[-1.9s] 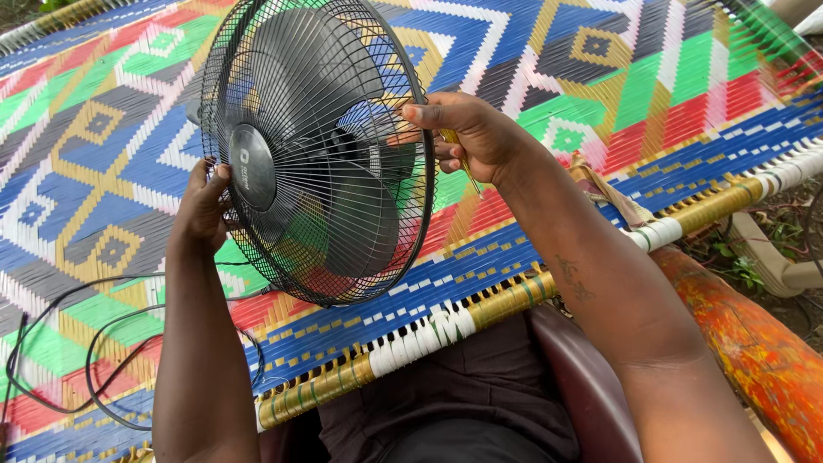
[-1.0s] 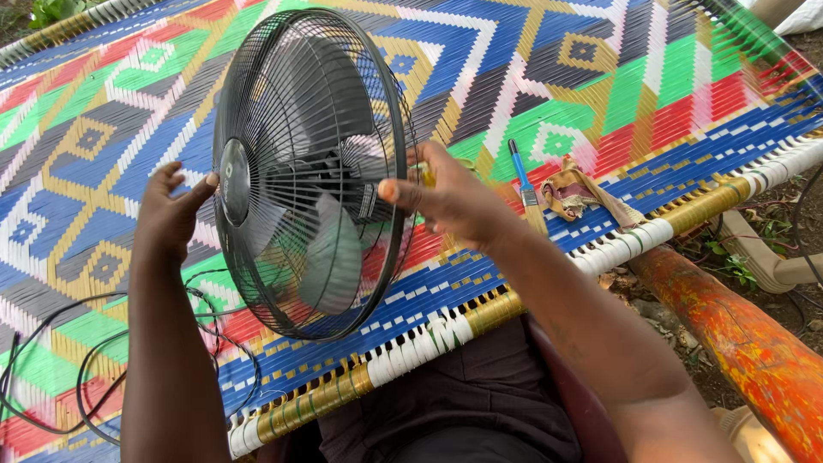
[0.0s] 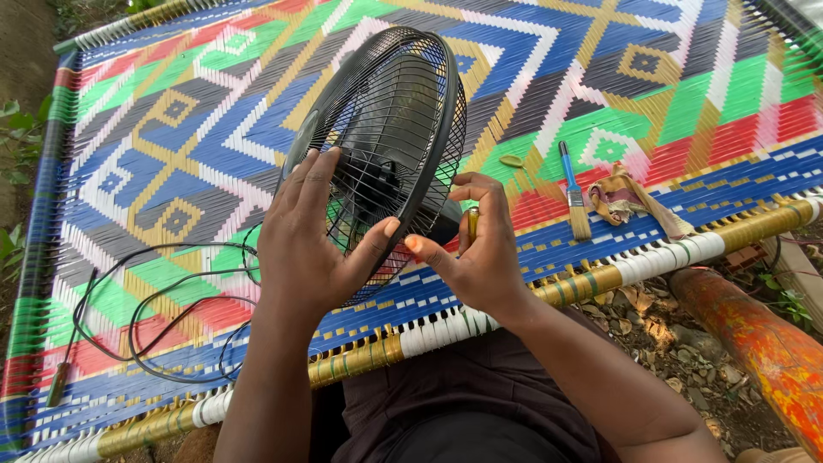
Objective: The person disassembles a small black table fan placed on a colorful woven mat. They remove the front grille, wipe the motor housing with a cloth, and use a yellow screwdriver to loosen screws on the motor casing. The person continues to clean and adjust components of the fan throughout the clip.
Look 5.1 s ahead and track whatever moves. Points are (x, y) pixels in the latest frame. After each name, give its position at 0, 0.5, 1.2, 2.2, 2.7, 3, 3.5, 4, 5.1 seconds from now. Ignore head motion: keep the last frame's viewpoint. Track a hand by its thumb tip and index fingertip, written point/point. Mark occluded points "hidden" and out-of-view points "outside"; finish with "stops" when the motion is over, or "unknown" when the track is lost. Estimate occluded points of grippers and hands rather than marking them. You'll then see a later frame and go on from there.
black table fan: (379, 165) (369, 152) (384, 145) (390, 148) (387, 155) (384, 153) (390, 153) (384, 152) (383, 149)
small yellow screwdriver: (473, 225) (462, 198) (442, 201) hidden hidden (421, 244) (404, 257) (404, 257) (424, 241)
left hand: (392, 223)/(327, 151) (342, 217)/(300, 130) (420, 130)/(354, 60) (397, 171)/(344, 101) (384, 203)/(351, 107) (384, 203)/(353, 115) (358, 185)/(350, 123) (359, 191)/(348, 128) (357, 254)/(313, 201)
right hand: (413, 242)/(453, 192) (410, 217)/(435, 168) (401, 207)/(443, 153) (381, 235)/(390, 202) (384, 233)/(395, 216) (382, 233)/(391, 214) (366, 243)/(378, 222) (364, 248)/(383, 223) (382, 239)/(399, 210)

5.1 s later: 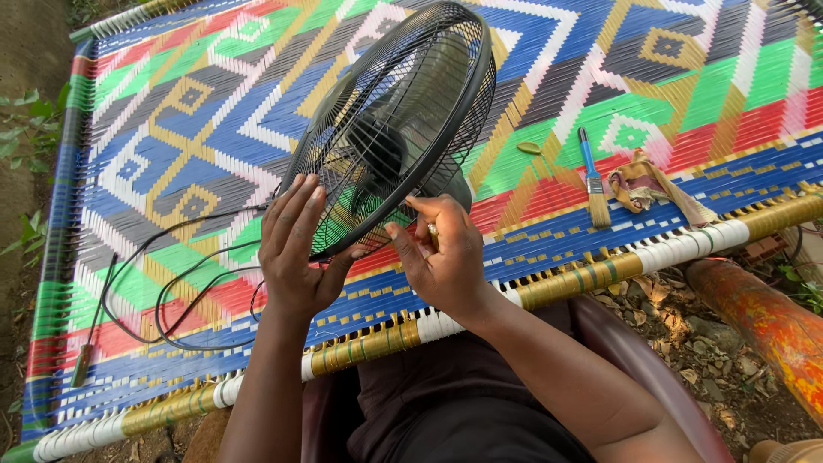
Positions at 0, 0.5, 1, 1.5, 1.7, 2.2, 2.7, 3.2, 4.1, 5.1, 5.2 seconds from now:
black table fan: (392, 139) (400, 141) (408, 130) (398, 132) (401, 130) (397, 143) (401, 125) (406, 138) (399, 139) (385, 147) (387, 147)
small yellow screwdriver: (433, 234) (514, 176) (510, 107) (500, 104) hidden hidden hidden hidden hidden hidden hidden
left hand: (365, 247)/(320, 193) (411, 124)/(414, 26) (450, 106)/(478, 32) (464, 109)/(471, 40) (463, 101)/(468, 41) (467, 107)/(469, 56) (463, 79)/outside (469, 67)/(476, 24) (470, 16)/outside (276, 155)/(310, 150) (276, 159)/(310, 152)
right hand: (390, 232)/(408, 203) (461, 165)/(483, 138) (484, 90)/(498, 53) (488, 87)/(492, 64) (485, 84)/(486, 68) (495, 76)/(489, 87) (496, 80)/(492, 75) (509, 59)/(510, 54) (509, 37)/(494, 44) (440, 228)/(441, 176) (446, 227)/(443, 184)

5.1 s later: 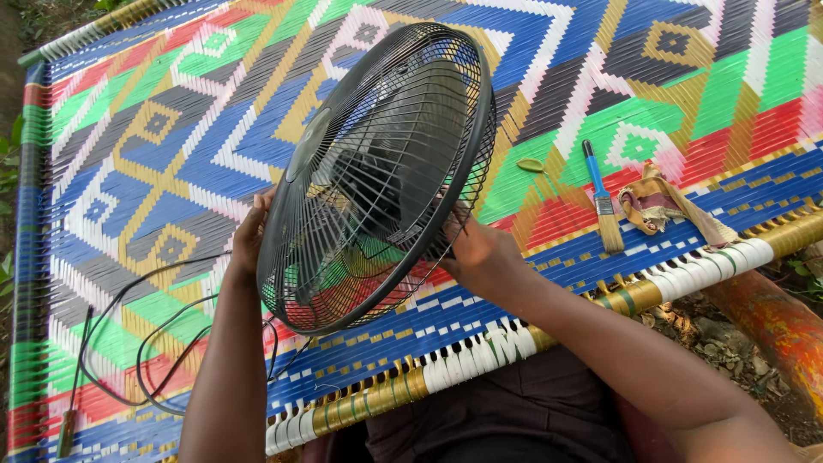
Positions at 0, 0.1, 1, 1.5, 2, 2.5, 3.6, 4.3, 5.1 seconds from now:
black table fan: (375, 180) (377, 179) (418, 172) (433, 172) (452, 169) (454, 139) (451, 139) (450, 144) (412, 141)
small yellow screwdriver: hidden hidden hidden hidden hidden hidden (572, 186) (441, 310) (525, 271)
left hand: (258, 196)/(294, 184) (259, 201)/(294, 187) (343, 288)/(317, 280) (471, 364)/(405, 328) (576, 357)/(486, 317) (636, 303)/(533, 248) (349, 301)/(320, 277) (343, 301)/(310, 281) (287, 240)/(265, 234)
right hand: (440, 264)/(438, 210) (447, 260)/(440, 216) (490, 179)/(458, 144) (523, 139)/(519, 124) (607, 155)/(624, 140) (560, 110)/(615, 75) (551, 180)/(549, 166) (441, 324)/(436, 304) (540, 239)/(535, 232)

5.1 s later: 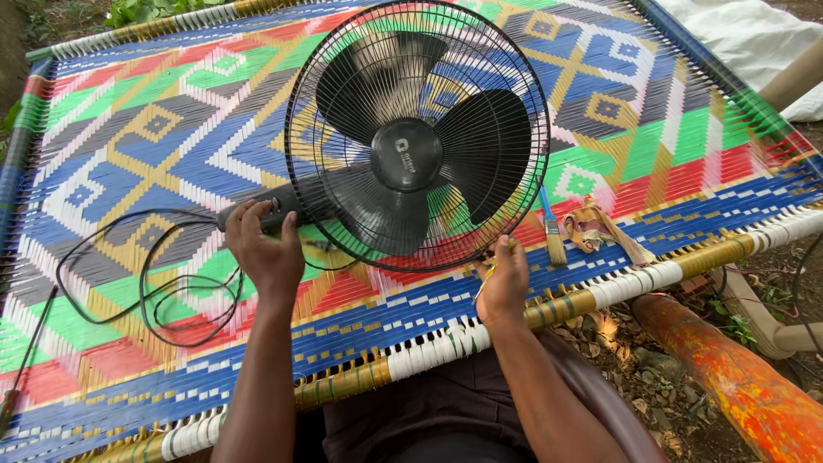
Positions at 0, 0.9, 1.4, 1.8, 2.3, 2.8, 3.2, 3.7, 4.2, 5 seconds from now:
black table fan: (406, 148) (390, 148) (390, 147) (391, 149) (391, 149) (391, 149) (391, 149) (396, 146) (404, 139) (400, 146)
small yellow screwdriver: (491, 268) (492, 255) (479, 257) (481, 256) (480, 253) (479, 253) (481, 251) (485, 245) (494, 247) (491, 247)
left hand: (289, 217)/(271, 209) (430, 271)/(428, 274) (430, 268)/(428, 270) (385, 269)/(395, 268) (369, 260)/(381, 266) (370, 261)/(377, 266) (286, 184)/(280, 189) (267, 137)/(296, 152) (267, 141)/(292, 151) (292, 190)/(311, 201)
right hand: (505, 239)/(501, 236) (511, 237)/(500, 245) (495, 238)/(487, 244) (498, 238)/(486, 242) (497, 236)/(485, 243) (498, 234)/(485, 242) (498, 235)/(484, 244) (500, 231)/(484, 238) (510, 237)/(495, 235) (501, 248)/(492, 237)

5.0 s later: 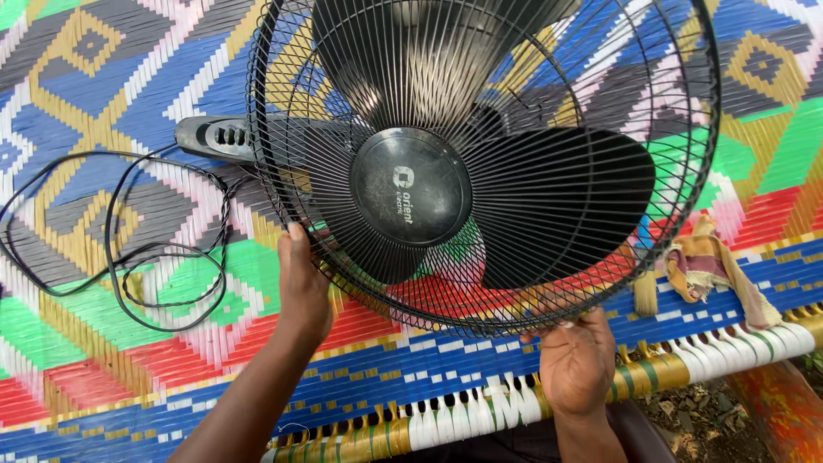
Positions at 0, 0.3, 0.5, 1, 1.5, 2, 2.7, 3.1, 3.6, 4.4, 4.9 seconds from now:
small yellow screwdriver: (556, 319) (570, 320) (561, 322) (570, 350) (560, 357) (574, 374) (577, 380) (573, 371) (573, 370) (672, 299) hidden
left hand: (291, 223)/(317, 227) (375, 299)/(403, 297) (428, 324)/(441, 323) (481, 324)/(484, 327) (478, 328)/(486, 329) (476, 337)/(484, 336) (478, 333)/(487, 334) (476, 331)/(485, 332) (473, 330)/(482, 330) (396, 322)/(359, 306) (294, 278)/(250, 241)
right hand: (569, 321)/(559, 306) (579, 315)/(576, 302) (571, 311)/(571, 294) (570, 332)/(582, 314) (581, 322)/(567, 317) (564, 338)/(574, 316) (579, 339)/(595, 328) (591, 331)/(598, 330) (582, 328)/(597, 338) (689, 279)/(699, 292) (561, 244)/(571, 230)

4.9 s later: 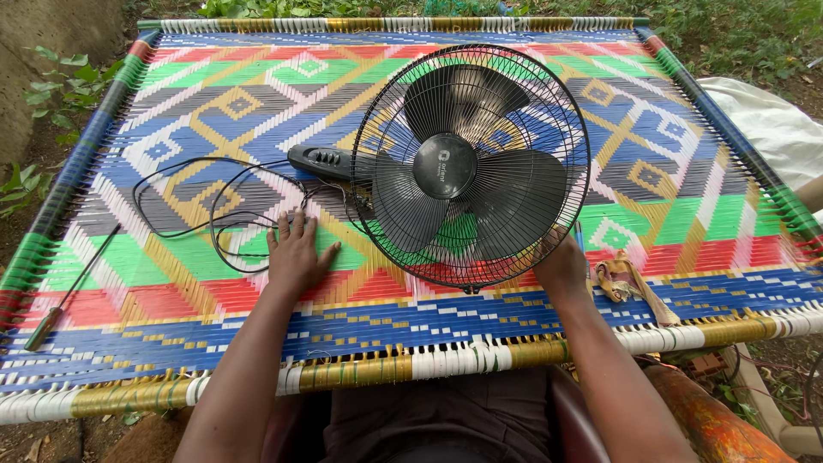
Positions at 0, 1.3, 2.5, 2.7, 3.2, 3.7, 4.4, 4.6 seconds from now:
black table fan: (454, 167) (460, 164) (429, 194) (437, 207) (439, 218) (437, 227) stops
beige stained cloth rag: (628, 283) (628, 283) (628, 283) (628, 283) (628, 283) (628, 283) (635, 261) (640, 237)
left hand: (337, 243)/(313, 211) (363, 139)/(359, 172) (280, 186)/(305, 177) (301, 196)/(318, 191) (338, 222)/(339, 213) (333, 244)/(333, 239) (343, 261)/(334, 269) (353, 257)/(344, 265)
right hand: (532, 238)/(540, 231) (599, 175)/(553, 167) (545, 201)/(523, 181) (551, 199)/(531, 182) (551, 221)/(543, 185) (610, 266)/(625, 245) (627, 250)/(625, 245) (647, 230)/(631, 222)

